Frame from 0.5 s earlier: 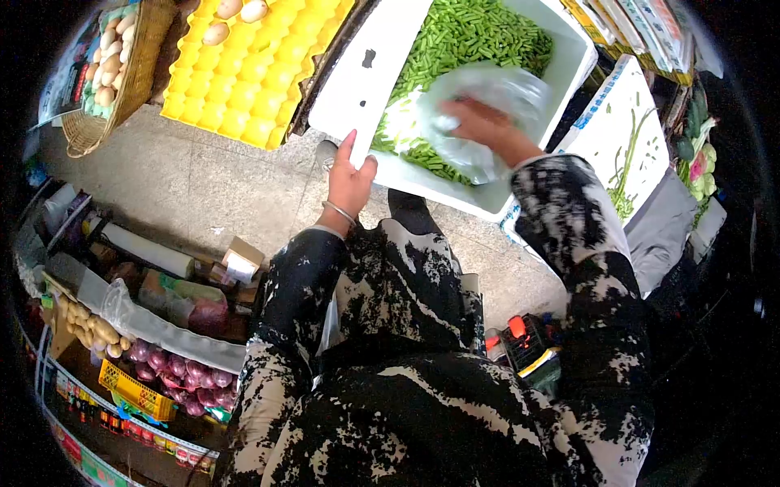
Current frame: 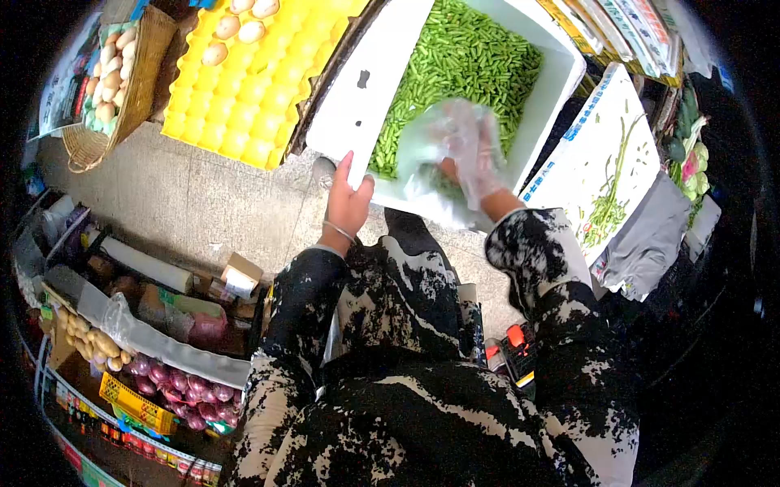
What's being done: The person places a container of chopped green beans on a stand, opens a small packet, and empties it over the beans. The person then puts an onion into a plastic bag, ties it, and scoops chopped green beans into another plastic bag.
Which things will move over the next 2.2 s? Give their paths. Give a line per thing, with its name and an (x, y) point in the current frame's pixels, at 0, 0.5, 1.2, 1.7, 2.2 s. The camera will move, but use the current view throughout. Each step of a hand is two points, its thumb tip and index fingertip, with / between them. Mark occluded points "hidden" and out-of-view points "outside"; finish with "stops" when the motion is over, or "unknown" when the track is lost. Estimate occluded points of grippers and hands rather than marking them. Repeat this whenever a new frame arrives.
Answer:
clear plastic bag: (448, 158) (468, 134) (513, 74) (466, 128) (469, 54)
chopped green beans: (453, 83) (454, 82) (440, 123) (444, 94) (437, 126)
right hand: (444, 143)/(452, 120) (438, 116)/(443, 91) (483, 66)/(492, 55) (460, 95)/(477, 73) (454, 61)/(446, 44)

